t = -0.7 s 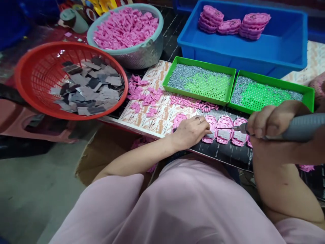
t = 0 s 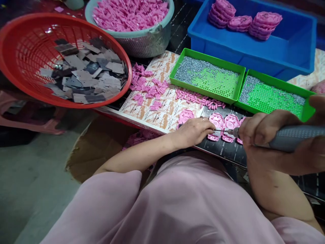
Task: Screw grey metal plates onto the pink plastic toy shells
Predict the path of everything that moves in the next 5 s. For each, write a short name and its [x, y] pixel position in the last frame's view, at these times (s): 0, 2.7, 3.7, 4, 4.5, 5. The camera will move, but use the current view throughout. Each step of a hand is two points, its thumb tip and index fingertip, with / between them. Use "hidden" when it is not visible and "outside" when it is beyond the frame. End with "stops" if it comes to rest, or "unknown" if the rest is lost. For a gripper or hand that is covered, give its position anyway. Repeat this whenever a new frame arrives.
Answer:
grey electric screwdriver: [292, 138] [301, 154] [293, 141] [296, 144] [285, 142] [292, 147]
left hand: [213, 131]/[215, 131] [214, 137]/[214, 138] [213, 135]/[219, 133] [215, 136]/[216, 136] [207, 134]/[215, 134] [213, 135]/[210, 134]
right hand: outside/[318, 116] outside/[317, 120] [319, 134]/[312, 108] [321, 149]/outside [292, 133]/[292, 96] outside/[324, 115]

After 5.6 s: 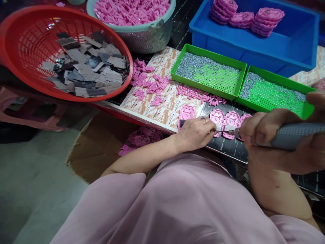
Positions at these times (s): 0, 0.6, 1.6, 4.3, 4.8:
grey electric screwdriver: [295, 136] [287, 137] [277, 116] hidden hidden
left hand: [215, 131]/[213, 130] [212, 130]/[210, 132] [211, 132]/[212, 134] [182, 122]/[185, 121] [185, 129]/[188, 120]
right hand: [321, 135]/[315, 105] [278, 133]/[283, 107] [242, 116]/[247, 101] unknown

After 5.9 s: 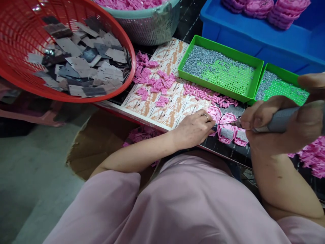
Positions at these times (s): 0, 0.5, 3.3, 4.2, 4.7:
grey electric screwdriver: [284, 120] [288, 120] outside outside outside
left hand: [213, 130]/[212, 125] [213, 130]/[212, 125] [213, 129]/[213, 124] [215, 127]/[219, 121] [235, 124]/[231, 119]

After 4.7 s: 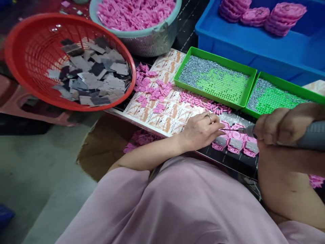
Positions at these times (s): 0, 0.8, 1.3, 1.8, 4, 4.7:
grey electric screwdriver: outside [252, 140] [256, 144] hidden [256, 140] [255, 139]
left hand: [225, 131]/[223, 127] [206, 143]/[210, 127] [207, 141]/[211, 130] [204, 142]/[209, 129] [200, 131]/[196, 129] [206, 140]/[204, 138]

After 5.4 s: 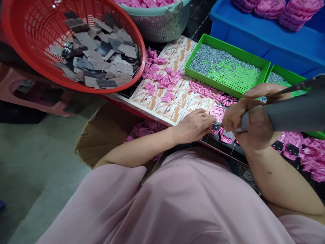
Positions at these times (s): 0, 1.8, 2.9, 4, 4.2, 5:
grey electric screwdriver: [287, 114] [267, 95] outside hidden hidden hidden
pink toy shell with black plate: [216, 119] [211, 121] [220, 116] [180, 111] stops
pink toy shell with grey plate: [228, 133] [228, 133] [231, 126] [195, 122] stops
left hand: [213, 129]/[212, 128] [213, 134]/[216, 126] [223, 143]/[234, 131] [197, 144]/[205, 126] [196, 143]/[201, 126] [199, 146]/[203, 128]
right hand: [247, 114]/[251, 97] [230, 90]/[228, 81] [300, 169]/[312, 156] [230, 115]/[228, 106] [197, 96]/[195, 95] [184, 97]/[191, 100]

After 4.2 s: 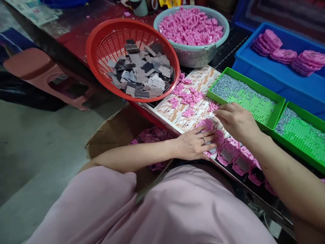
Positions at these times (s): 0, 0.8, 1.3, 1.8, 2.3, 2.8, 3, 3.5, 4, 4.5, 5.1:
left hand: [210, 161]/[215, 145] [213, 165]/[219, 147] [213, 165]/[219, 148] [212, 164]/[218, 147] [212, 163]/[218, 146] [212, 163]/[218, 147] [212, 165]/[218, 147] [212, 158]/[217, 143] [231, 170]/[238, 157] [230, 167]/[235, 154] [242, 176]/[247, 163]
right hand: [217, 116]/[215, 115] [206, 116]/[209, 118] [205, 120]/[211, 114] [211, 105]/[213, 107] [219, 119]/[219, 119] [212, 130]/[215, 130] [211, 129]/[219, 126] [216, 114]/[210, 113] [236, 132]/[234, 130] [229, 134]/[232, 135] [238, 125]/[237, 125]

